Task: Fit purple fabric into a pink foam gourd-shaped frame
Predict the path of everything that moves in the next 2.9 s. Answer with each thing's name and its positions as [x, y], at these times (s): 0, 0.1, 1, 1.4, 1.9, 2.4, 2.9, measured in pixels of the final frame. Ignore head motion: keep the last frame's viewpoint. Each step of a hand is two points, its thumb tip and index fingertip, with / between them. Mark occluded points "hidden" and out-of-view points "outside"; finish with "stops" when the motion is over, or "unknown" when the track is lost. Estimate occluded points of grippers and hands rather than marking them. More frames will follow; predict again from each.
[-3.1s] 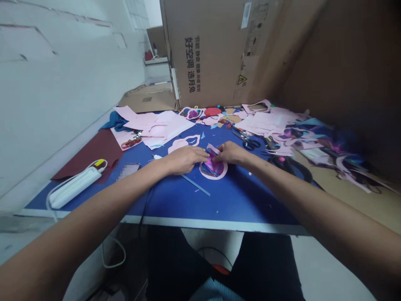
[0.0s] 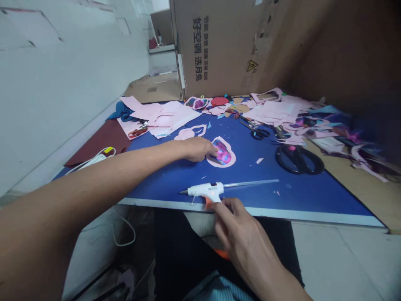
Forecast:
white hot glue gun: [208, 192] [213, 193] [242, 187] [268, 145] [254, 140] [250, 141] [245, 143]
right hand: [220, 217]/[210, 212] [228, 218]/[220, 212] [260, 205]/[242, 200] [248, 164]/[253, 163] [237, 149]/[240, 150] [237, 149]/[233, 152] [232, 151]/[229, 154]

